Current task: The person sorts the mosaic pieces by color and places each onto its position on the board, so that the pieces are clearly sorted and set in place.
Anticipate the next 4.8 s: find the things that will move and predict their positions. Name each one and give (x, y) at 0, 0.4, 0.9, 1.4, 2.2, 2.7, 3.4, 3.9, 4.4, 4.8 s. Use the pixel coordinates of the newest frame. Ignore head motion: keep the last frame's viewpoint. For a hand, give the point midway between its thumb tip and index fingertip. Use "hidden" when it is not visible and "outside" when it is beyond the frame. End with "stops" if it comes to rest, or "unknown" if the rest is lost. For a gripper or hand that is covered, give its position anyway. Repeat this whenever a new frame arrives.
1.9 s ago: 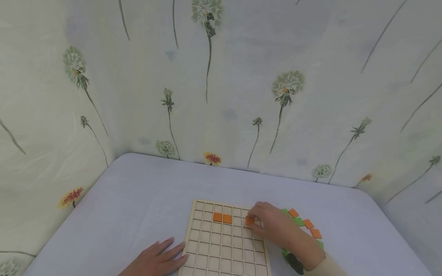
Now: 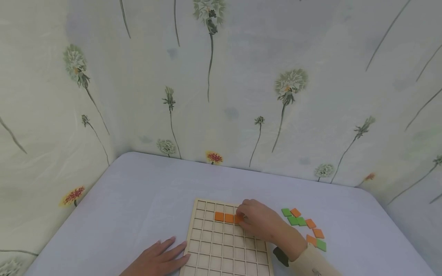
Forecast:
right hand: (247, 217) (247, 216) (248, 218) (257, 218) (278, 223) (291, 228) (308, 233) (314, 238) (317, 238) (318, 237)

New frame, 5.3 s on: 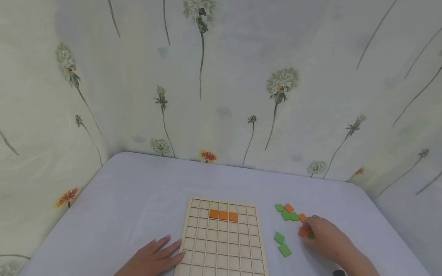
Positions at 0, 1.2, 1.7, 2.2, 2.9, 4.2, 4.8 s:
orange square tile: (303, 232) (292, 228) (280, 225) (268, 221) (254, 217) (242, 220) (242, 221)
right hand: (309, 232) (297, 229) (285, 227) (274, 222) (261, 217) (250, 217) (250, 218)

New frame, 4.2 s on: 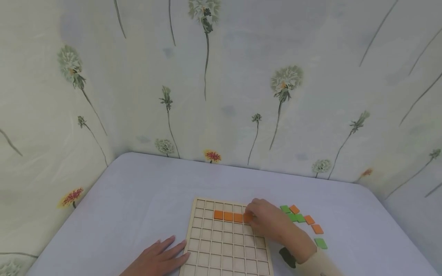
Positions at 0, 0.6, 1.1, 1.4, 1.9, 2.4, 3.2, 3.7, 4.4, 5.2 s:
right hand: (255, 216) (256, 216) (257, 216) (258, 217) (267, 217) (280, 216) (301, 221) (311, 223) (319, 224) (322, 229)

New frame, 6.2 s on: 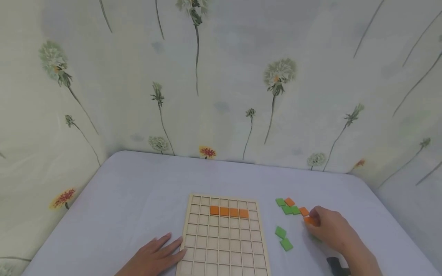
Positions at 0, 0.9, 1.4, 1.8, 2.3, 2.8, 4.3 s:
orange square tile: (309, 221) (296, 217) (286, 219) (277, 222) (271, 225) (265, 225) (241, 221)
right hand: (314, 220) (300, 216) (291, 217) (282, 219) (276, 223) (270, 223) (248, 217)

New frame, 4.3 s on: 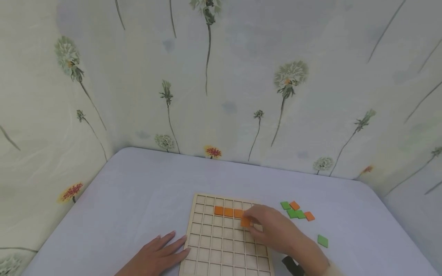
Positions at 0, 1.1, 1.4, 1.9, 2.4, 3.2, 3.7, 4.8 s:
orange square tile: (246, 223) (226, 226) (223, 223) (221, 221) stops
right hand: (253, 220) (234, 222) (233, 220) (230, 218) (228, 216) (229, 217) (230, 216) (234, 240)

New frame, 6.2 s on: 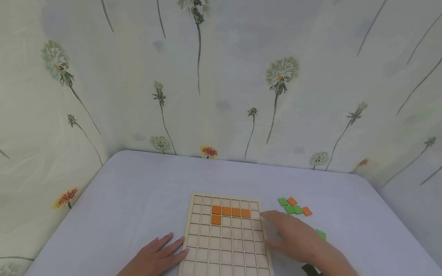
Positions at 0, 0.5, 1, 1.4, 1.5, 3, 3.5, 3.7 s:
right hand: (269, 226) (287, 213) (298, 208) (304, 209) (304, 209) (311, 215) stops

